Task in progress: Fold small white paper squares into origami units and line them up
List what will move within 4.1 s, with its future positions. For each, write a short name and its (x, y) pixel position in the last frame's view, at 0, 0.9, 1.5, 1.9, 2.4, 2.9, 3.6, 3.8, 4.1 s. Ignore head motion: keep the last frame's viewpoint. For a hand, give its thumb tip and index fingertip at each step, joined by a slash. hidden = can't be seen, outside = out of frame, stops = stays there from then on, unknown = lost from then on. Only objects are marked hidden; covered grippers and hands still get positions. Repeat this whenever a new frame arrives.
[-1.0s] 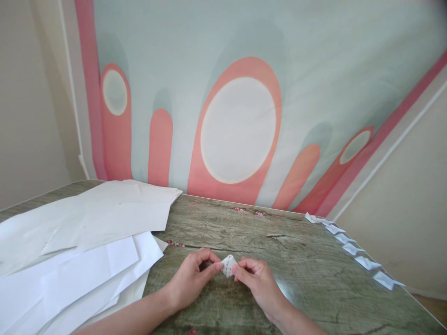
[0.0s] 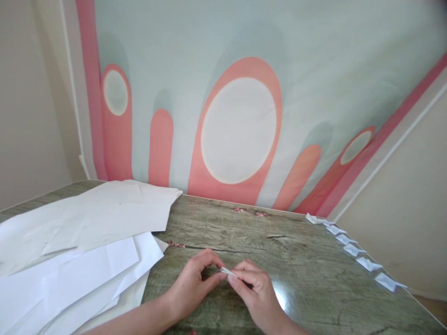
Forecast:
left hand: (223, 273)/(223, 273) (223, 270)/(221, 275) (223, 268)/(220, 272) (226, 272)/(223, 275) (222, 279)/(225, 280) (220, 282)/(222, 284) (221, 269)/(219, 276) (219, 268)/(220, 274) (219, 267)/(219, 272)
right hand: (231, 277)/(222, 282) (235, 273)/(228, 275) (226, 283)/(224, 273) (231, 279)/(228, 283) (236, 278)/(233, 281) (234, 279)/(232, 287) (234, 273)/(233, 280) (231, 274)/(228, 274) (230, 273)/(227, 276)

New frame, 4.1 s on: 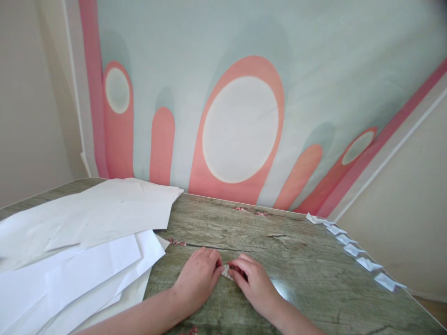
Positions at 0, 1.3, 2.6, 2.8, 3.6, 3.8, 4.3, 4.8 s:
left hand: (220, 265)/(220, 270) (219, 267)/(220, 270) (221, 276)/(223, 275) (222, 289)/(225, 280) (219, 306)/(221, 285) (217, 309)/(224, 282) (217, 302)/(221, 283) (215, 293)/(216, 283)
right hand: (231, 271)/(228, 274) (231, 277)/(230, 271) (231, 268)/(229, 270) (230, 267)/(229, 271) (239, 290)/(226, 275) stops

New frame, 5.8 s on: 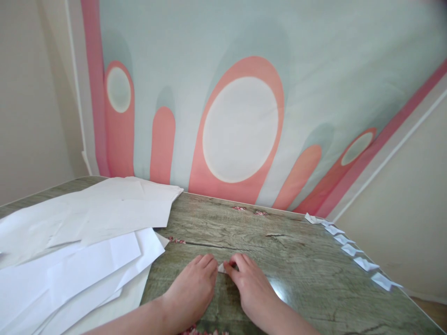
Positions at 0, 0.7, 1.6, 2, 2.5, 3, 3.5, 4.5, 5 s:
left hand: (215, 286)/(217, 276) (218, 279)/(220, 280) (219, 275)/(218, 281) (221, 270)/(221, 274) (220, 274)/(220, 279) (219, 267)/(221, 272) (220, 270)/(223, 274) (220, 273)/(221, 278) (214, 261)/(215, 267)
right hand: (231, 275)/(223, 270) (231, 272)/(228, 263) (227, 277)/(226, 287) (228, 271)/(226, 283) (229, 273)/(226, 283) (228, 276)/(224, 270) (229, 274)/(225, 268) (231, 276)/(223, 279) (237, 266)/(232, 270)

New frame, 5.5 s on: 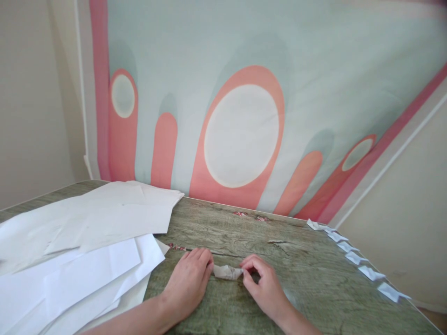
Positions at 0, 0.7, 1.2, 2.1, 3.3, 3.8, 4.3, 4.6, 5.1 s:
small white origami paper boat: (227, 273) (228, 274) (226, 276) (229, 280) (233, 293) (233, 292) (236, 286) (234, 284) (231, 282)
left hand: (211, 262)/(212, 271) (215, 268)/(217, 272) (215, 275)/(221, 276) (224, 287)/(223, 294) (226, 294)/(226, 298) (227, 295)/(230, 294) (225, 289)/(228, 291) (222, 283)/(226, 286) (220, 280)/(224, 285)
right hand: (246, 272)/(244, 277) (244, 280)/(238, 273) (238, 287)/(229, 275) (239, 285)/(230, 282) (236, 295)/(235, 298) (235, 292)/(234, 295) (248, 293)/(236, 272) (244, 284)/(241, 281) (242, 287)/(237, 275)

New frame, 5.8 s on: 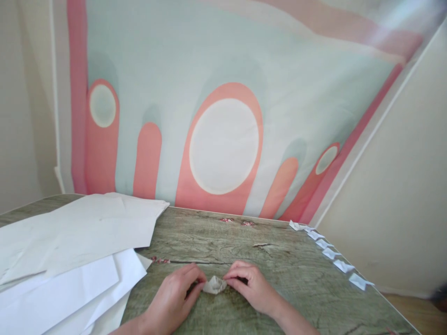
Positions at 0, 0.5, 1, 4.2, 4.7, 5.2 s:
small white origami paper boat: (215, 285) (216, 287) (225, 266) hidden (301, 233) (301, 233)
left hand: (201, 284)/(204, 289) (204, 285)/(209, 285) (204, 281)/(207, 281) unknown
right hand: (227, 281)/(222, 283) (229, 284)/(222, 278) (237, 268)/(231, 268) (291, 228)/(295, 224) (273, 230)/(275, 226) (265, 234)/(266, 230)

